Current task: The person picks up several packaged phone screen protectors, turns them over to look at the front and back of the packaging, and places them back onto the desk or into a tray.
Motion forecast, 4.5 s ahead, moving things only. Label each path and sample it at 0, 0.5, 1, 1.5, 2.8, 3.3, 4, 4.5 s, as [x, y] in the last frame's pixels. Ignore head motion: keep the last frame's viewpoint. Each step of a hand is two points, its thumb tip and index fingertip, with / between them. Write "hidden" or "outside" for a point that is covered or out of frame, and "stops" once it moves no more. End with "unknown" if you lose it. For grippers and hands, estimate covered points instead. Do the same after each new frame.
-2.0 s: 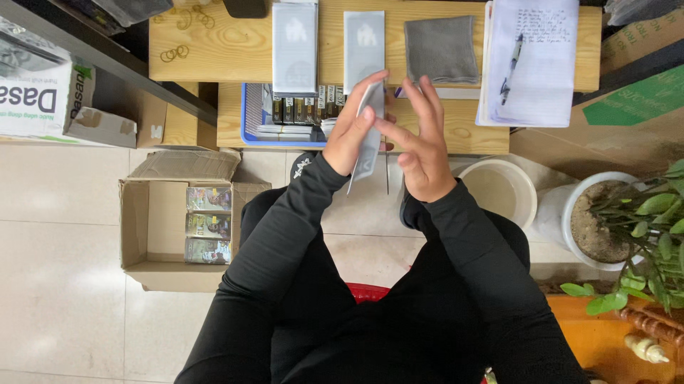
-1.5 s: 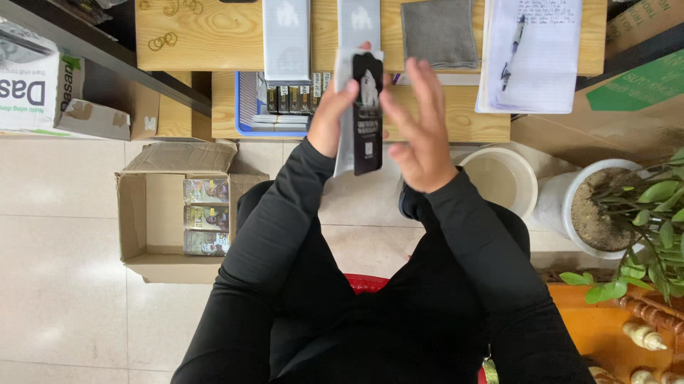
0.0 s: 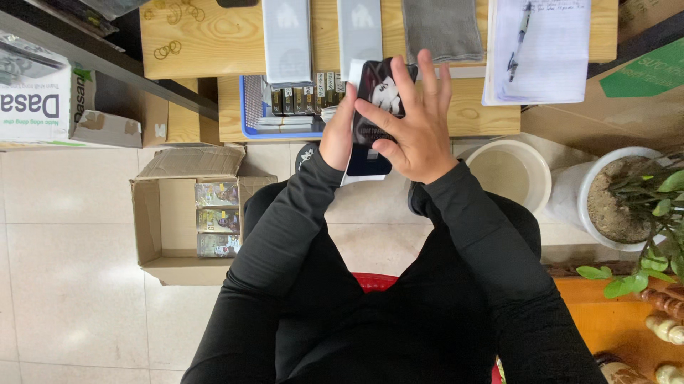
black glass screen protector: [373, 117] [392, 139] [388, 120] [399, 101] [428, 120] [431, 121] [425, 119] [437, 116]
white translucent sleeve: [352, 117] [371, 105] [376, 96] [379, 107] [370, 114] [375, 114] [371, 109] [356, 105]
left hand: [353, 88]/[379, 80] [377, 113]/[407, 122] [379, 107]/[384, 74] [400, 124]/[376, 72] [392, 113]/[380, 74] [390, 114]/[394, 104] [388, 110]/[382, 86] [352, 85]/[363, 102]
right hand: [379, 152]/[355, 107] [421, 132]/[407, 77] [402, 140]/[403, 84] [411, 110]/[409, 63] [484, 77]/[424, 54] [488, 83]/[424, 54] [464, 93]/[421, 59] [491, 74]/[431, 51]

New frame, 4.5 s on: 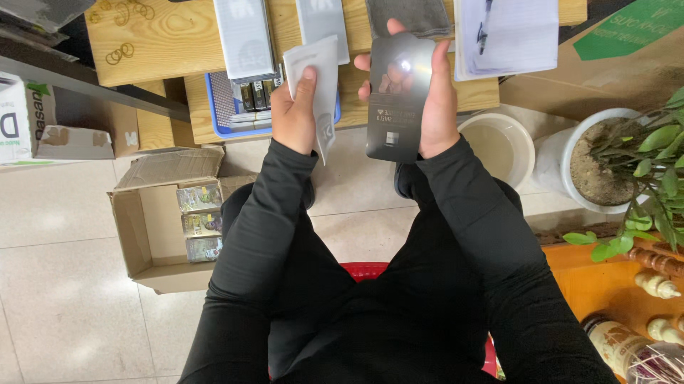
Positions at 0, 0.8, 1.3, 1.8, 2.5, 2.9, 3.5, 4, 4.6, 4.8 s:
black glass screen protector: [399, 98] [396, 102] [398, 96] [395, 100] [438, 62] [418, 61] [399, 73] [383, 83] hidden hidden
white translucent sleeve: [317, 94] [322, 92] [331, 82] [338, 99] [340, 120] [344, 97] [340, 102] [347, 107] [341, 123] [341, 127]
left hand: [310, 73]/[325, 90] [316, 76]/[319, 81] [334, 89]/[322, 105] [346, 104]/[344, 104] [346, 95]/[346, 100] [348, 98]/[344, 94] [352, 100]/[353, 97] [357, 108]/[361, 103] [347, 92]/[348, 91] [349, 92]/[349, 92]
right hand: [447, 48]/[387, 29] [444, 59]/[380, 37] [442, 69]/[396, 30] [428, 70]/[403, 19] [515, 36]/[484, 3] [495, 36]/[460, 28] [487, 34]/[463, 34] [436, 52]/[447, 31] [352, 114]/[347, 80] [357, 110]/[352, 94]

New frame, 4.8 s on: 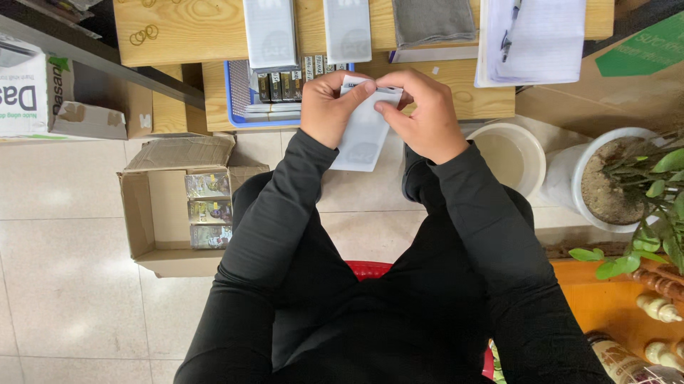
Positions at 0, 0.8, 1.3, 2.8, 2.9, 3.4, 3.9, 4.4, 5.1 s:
white translucent sleeve: [363, 123] [364, 107] [357, 85] [367, 88] [311, 50] [268, 16] stops
white translucent sleeve: [347, 22] [347, 22] [347, 22] [347, 22] [347, 22] [347, 22] [347, 22] [347, 22] [379, 51]
left hand: [375, 88]/[374, 89] [366, 88]/[361, 74] [307, 58]/[315, 89] [350, 71]/[342, 90] [294, 44]/[271, 25] [265, 17]/[260, 2] [282, 16]/[256, 6] [342, 50]/[336, 68] [367, 100]/[362, 92]
right hand: [380, 108]/[378, 90] [369, 117]/[376, 90] [353, 121]/[354, 131] [434, 50]/[456, 87] [435, 51]/[452, 91] [395, 86]/[425, 110] [386, 92]/[403, 112] [388, 99]/[394, 111] [380, 99]/[381, 120]

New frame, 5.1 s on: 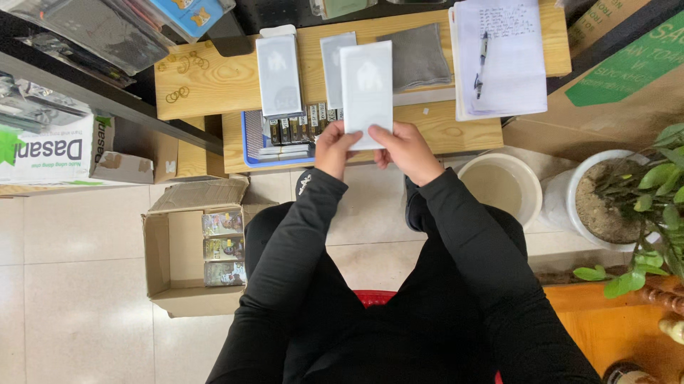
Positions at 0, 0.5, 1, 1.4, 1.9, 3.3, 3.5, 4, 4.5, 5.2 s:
black glass screen protector: hidden hidden [336, 75] [310, 71] [395, 122] [370, 158] [359, 154] [315, 127] [335, 138] [321, 126]
white translucent sleeve: [368, 95] [329, 144] [341, 126] [320, 131] [382, 178] [342, 161] [334, 157] [301, 147] [310, 145] [305, 142]
left hand: [362, 135]/[358, 129] [294, 118]/[360, 121] [320, 107]/[374, 123] [271, 99]/[354, 110] [351, 133]/[427, 153] [345, 126]/[394, 125] [335, 124]/[378, 119] [282, 100]/[324, 89] [307, 105]/[342, 97] [286, 96]/[328, 86]
right hand: [371, 132]/[374, 150] [334, 182]/[341, 193] [338, 154]/[345, 154] [350, 155]/[351, 175] [430, 125]/[379, 102] [397, 111]/[378, 96] [383, 145]/[374, 97] [337, 205]/[312, 168] [352, 180]/[327, 142] [330, 223]/[304, 186]

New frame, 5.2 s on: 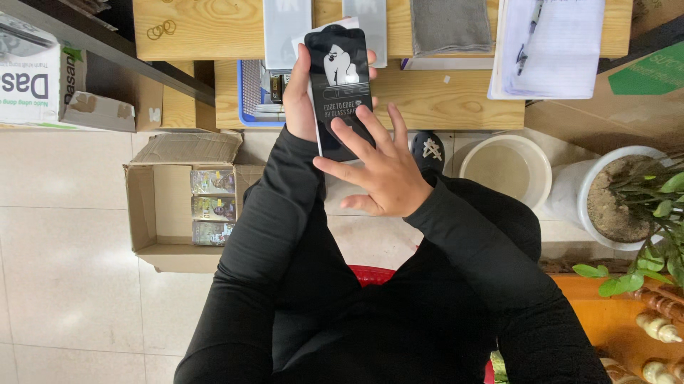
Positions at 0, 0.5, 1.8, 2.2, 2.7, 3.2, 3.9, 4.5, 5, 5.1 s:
black glass screen protector: [342, 94] [370, 124] [380, 143] [384, 140] [377, 128] [377, 122] [340, 101] [325, 77] stops
white translucent sleeve: [320, 112] [341, 161] [375, 87] [376, 93] [349, 97] [341, 78] [372, 121] [342, 132] stops
left hand: [302, 51]/[356, 42] [349, 77]/[386, 74] [374, 102]/[386, 90] [384, 100]/[403, 121] [355, 90]/[401, 87] [343, 77]/[401, 84] [301, 62]/[370, 63] [270, 53]/[295, 28] [270, 54]/[301, 25] [269, 54]/[300, 25]
right hand: [343, 213]/[315, 166] [387, 150]/[363, 97] [400, 147]/[374, 96] [390, 155]/[384, 93] [417, 125]/[413, 65] [420, 125]/[414, 62] [393, 167]/[368, 108] [373, 190]/[348, 139] [398, 164]/[381, 107] [398, 165]/[383, 107]

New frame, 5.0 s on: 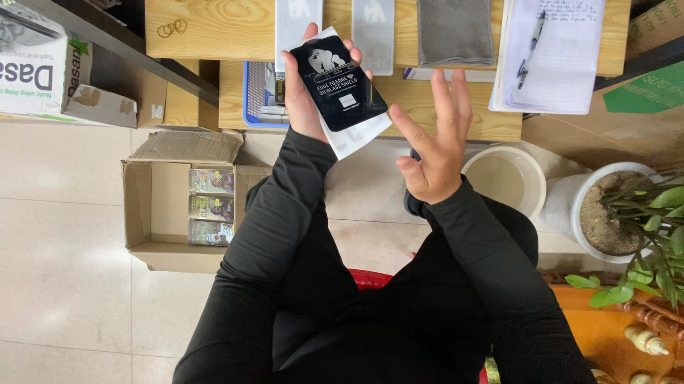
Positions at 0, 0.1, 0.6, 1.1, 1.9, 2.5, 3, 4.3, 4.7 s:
black glass screen protector: [338, 83] [336, 83] [352, 87] [374, 106] [407, 123] [432, 112] [443, 114] stops
white translucent sleeve: [355, 134] [354, 135] [342, 126] [355, 105] [390, 107] [393, 99] [396, 104] [393, 89] [394, 88]
left hand: [284, 58]/[316, 31] [284, 58]/[315, 31] [302, 56]/[321, 29] [370, 79]/[354, 28] [429, 150]/[401, 60] [409, 131]/[401, 59] [397, 127]/[406, 68] [404, 102]/[394, 63] [404, 102]/[396, 63]
right hand: [407, 169]/[391, 113] [406, 170]/[394, 113] [379, 193]/[362, 141] [395, 182]/[365, 138] [434, 119]/[435, 65] [470, 86]/[439, 60] [493, 78]/[435, 64] [492, 80]/[415, 96] [494, 82]/[417, 95]

